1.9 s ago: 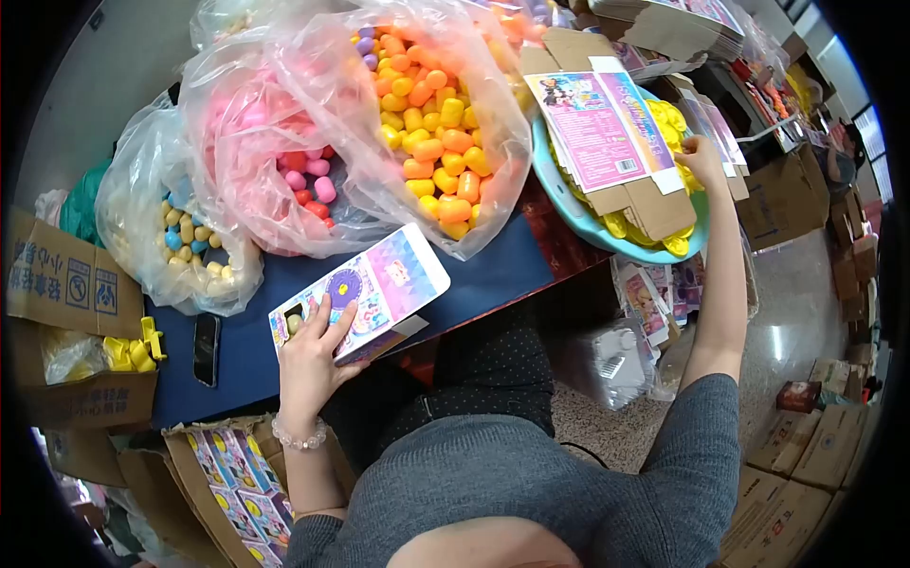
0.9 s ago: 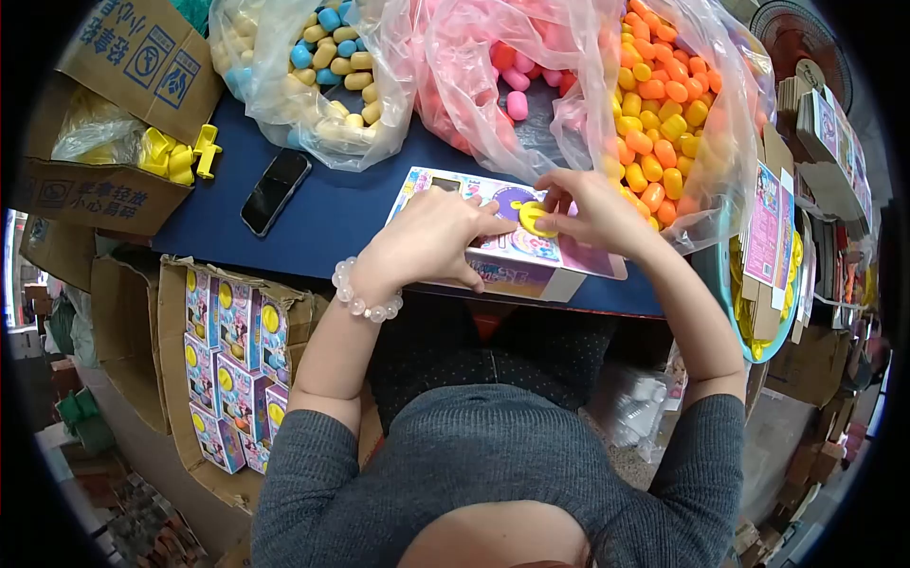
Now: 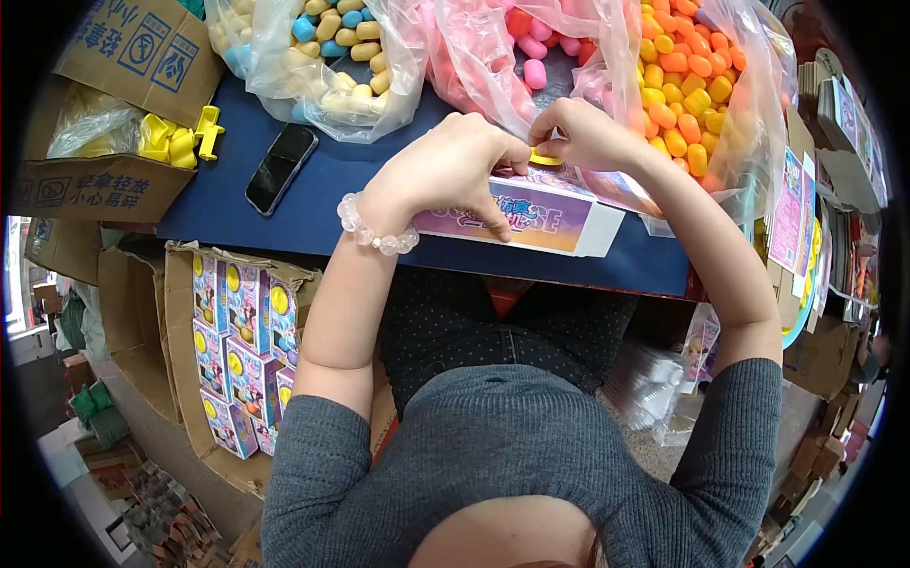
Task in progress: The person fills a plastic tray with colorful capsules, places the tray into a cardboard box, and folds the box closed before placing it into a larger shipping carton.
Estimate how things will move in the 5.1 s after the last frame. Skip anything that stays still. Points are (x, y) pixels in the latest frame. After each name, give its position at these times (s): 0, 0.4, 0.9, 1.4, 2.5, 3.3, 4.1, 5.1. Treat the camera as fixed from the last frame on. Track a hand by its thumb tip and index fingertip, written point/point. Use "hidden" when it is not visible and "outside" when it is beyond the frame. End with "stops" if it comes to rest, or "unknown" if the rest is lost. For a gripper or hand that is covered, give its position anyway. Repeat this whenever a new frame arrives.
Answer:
colorful cardboard toy box: (509, 210) (512, 221) (517, 248) (529, 257) (527, 254) (377, 412) (258, 455) hidden
round yellow plastic knob: (545, 158) (536, 188) (526, 221) (543, 236) hidden (332, 424) (234, 449) hidden
left hand: (499, 231)/(508, 170) (491, 263)/(501, 221) (514, 220)/(517, 180) (500, 319)/(547, 204) (490, 316)/(494, 228) (290, 384)/(327, 370) (238, 474)/(236, 464) (638, 344)/(667, 345)
right hand: (542, 154)/(537, 148) (546, 189)/(542, 179) (536, 228)/(537, 209) (571, 220)/(559, 207) (555, 317)/(521, 280) (435, 431)/(403, 479) (551, 341)/(543, 313) (641, 392)/(648, 394)

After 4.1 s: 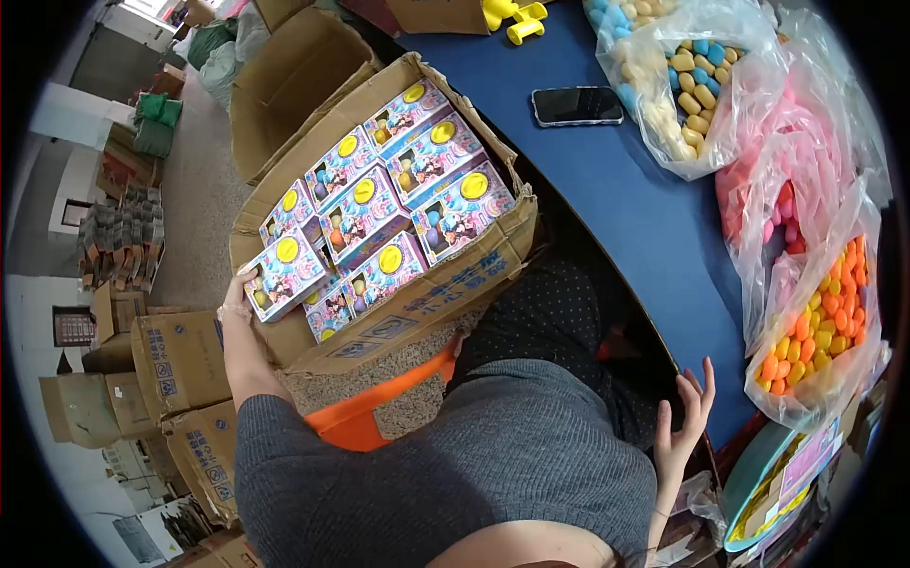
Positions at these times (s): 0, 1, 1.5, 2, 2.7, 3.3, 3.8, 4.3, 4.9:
colorful cardboard toy box: (284, 274) hidden hidden (323, 264) stops
round yellow plastic knob: (287, 250) hidden hidden hidden hidden (321, 250) stops
clear plastic tray: hidden (626, 502) (624, 504) outside (680, 310) stops
blue capsule: hidden hidden hidden hidden hidden (739, 257) (712, 264) (702, 272) (702, 272)
cream capsule: hidden hidden hidden hidden hidden (750, 278) (707, 276) (710, 284) (710, 284)
left hand: (257, 271)/(262, 262) (704, 448)/(719, 462) (684, 443)/(703, 448) (689, 165)/(702, 158) (646, 43)/(645, 35) (747, 268)/(738, 264) (696, 273)/(737, 260) (770, 223)/(782, 223) (727, 297)/(742, 279)
right hand: (665, 401)/(679, 379) (613, 501)/(612, 508) (614, 499)/(611, 498) outside (658, 392)/(643, 400) (740, 286)/(766, 264) (701, 288)/(717, 281) (765, 221)/(771, 222) (723, 311)/(733, 296)

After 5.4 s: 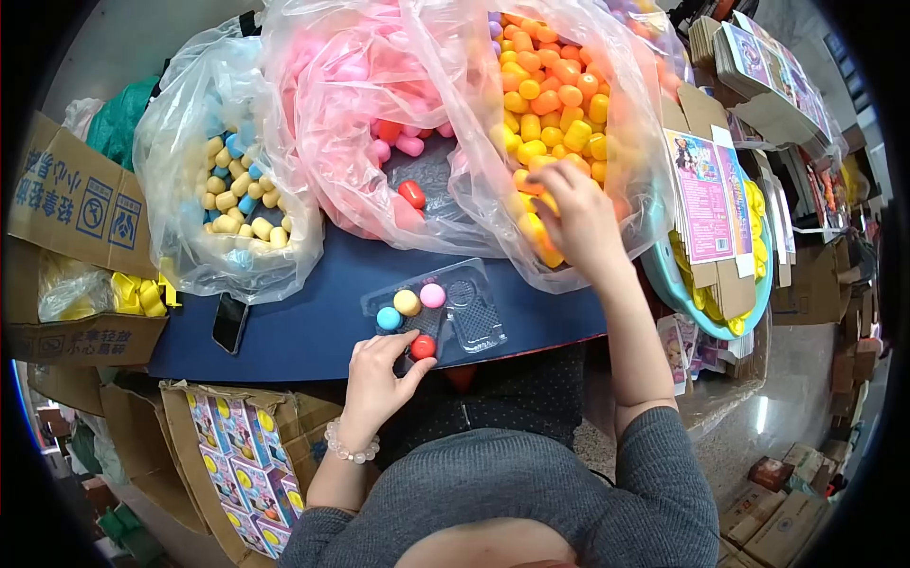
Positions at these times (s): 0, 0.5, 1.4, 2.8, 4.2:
clear plastic tray: (435, 315) (433, 316) (431, 296) (425, 324) (437, 302)
yellow capsule: hidden hidden (527, 145) (404, 318) (404, 318)
orange capsule: hidden hidden (568, 163) (427, 311) (427, 311)
left hand: (432, 363)/(414, 336) (416, 342)/(403, 320) (522, 55)/(506, 45) (220, 312)/(210, 307) (387, 327)/(353, 284)
right hand: (536, 210)/(529, 189) (558, 174)/(551, 154) (538, 164)/(526, 133) (485, 326)/(474, 319) (470, 305)/(444, 276)

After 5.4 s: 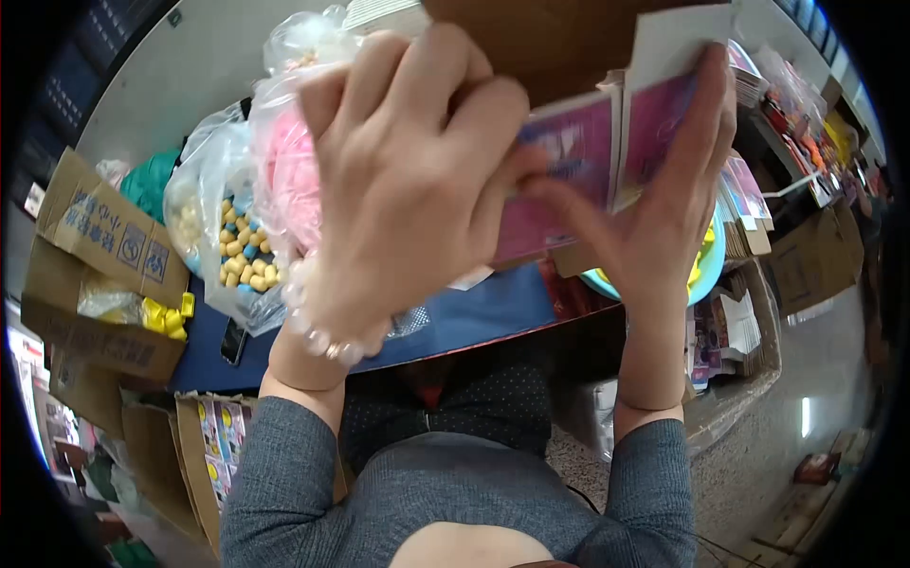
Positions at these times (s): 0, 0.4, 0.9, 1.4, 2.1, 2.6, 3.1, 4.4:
clear plastic tray: (408, 318) (408, 318) (408, 318) (408, 318) (408, 318) (408, 318) (388, 319) hidden
purple capsule: (332, 328) (332, 328) (332, 328) (332, 328) (332, 328) (334, 327) (336, 326) (322, 359)
colorful cardboard toy box: (597, 156) (307, 414) (301, 412) (309, 411) (241, 399) (250, 364) (270, 346) (359, 340)
left hand: (524, 149)/(484, 117) (248, 376)/(231, 357) (273, 405)/(288, 385) (306, 408)/(299, 405) (191, 426)/(194, 398) (310, 392)/(263, 333) (297, 342)/(289, 317) (412, 353)/(392, 295)
right hand: (534, 189)/(705, 61) (311, 387)/(303, 354) (301, 388)/(294, 366) (321, 392)/(322, 388) (317, 409)/(296, 373) (310, 369)/(294, 358) (381, 343)/(341, 291) (415, 314)/(409, 305)

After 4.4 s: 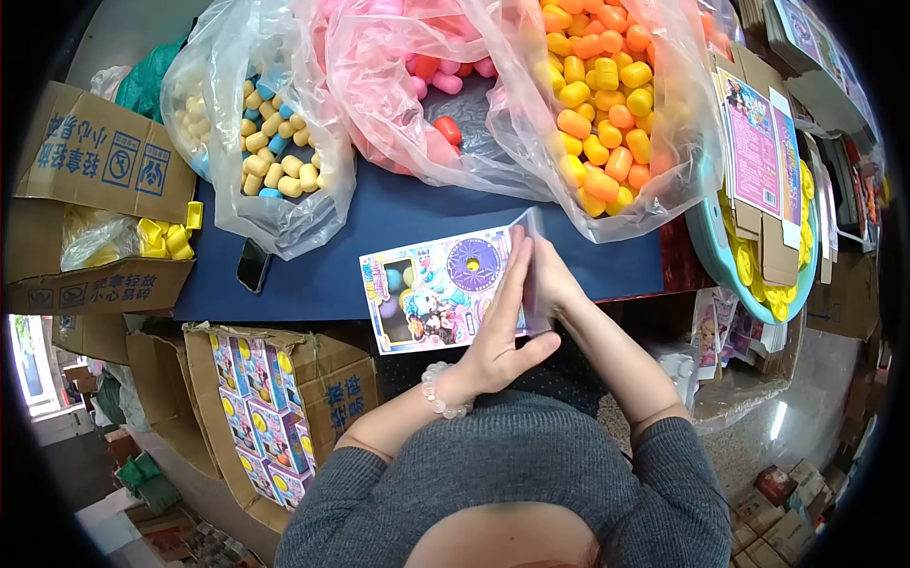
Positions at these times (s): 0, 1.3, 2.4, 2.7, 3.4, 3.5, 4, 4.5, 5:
colorful cardboard toy box: (448, 288) (483, 252) (447, 260) (451, 265) (459, 294) (458, 292) (471, 315) (407, 243) (411, 261)
round yellow plastic knob: hidden hidden (469, 200) (467, 220) (462, 267) (463, 267) (452, 258) hidden hidden
left hand: (548, 337)/(521, 245) (446, 334)/(467, 258) (418, 291)/(425, 223) (423, 309)/(429, 253) (466, 287)/(457, 225) (470, 300)/(454, 213) (392, 354)/(442, 259) (368, 251)/(369, 207) (404, 307)/(368, 233)
right hand: (515, 254)/(502, 236) (805, 248)/(806, 232) (469, 195)/(465, 195) (473, 218)/(473, 216) (474, 281)/(479, 266) (470, 274)/(480, 254) (532, 254)/(492, 228) (451, 230)/(439, 171) (462, 278)/(421, 234)

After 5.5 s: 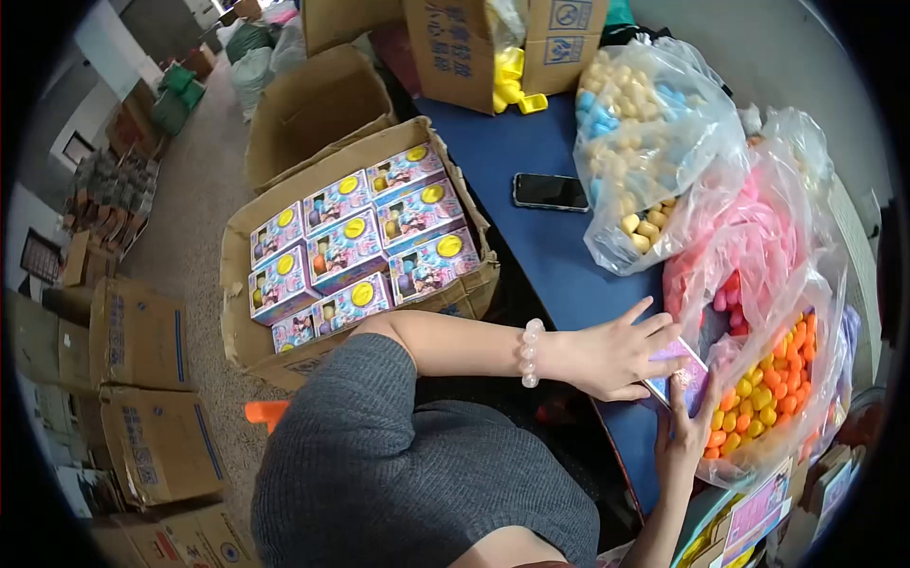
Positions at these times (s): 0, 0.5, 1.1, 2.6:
colorful cardboard toy box: (677, 375) (382, 311) (277, 321) hidden
round yellow plastic knob: hidden (412, 297) (293, 302) hidden
left hand: (646, 402)/(684, 353) (342, 266)/(372, 252) (250, 314)/(246, 294) (603, 541)/(610, 547)
right hand: (663, 416)/(675, 378) (505, 395)/(504, 357) (559, 397)/(575, 365) (535, 554)/(537, 564)

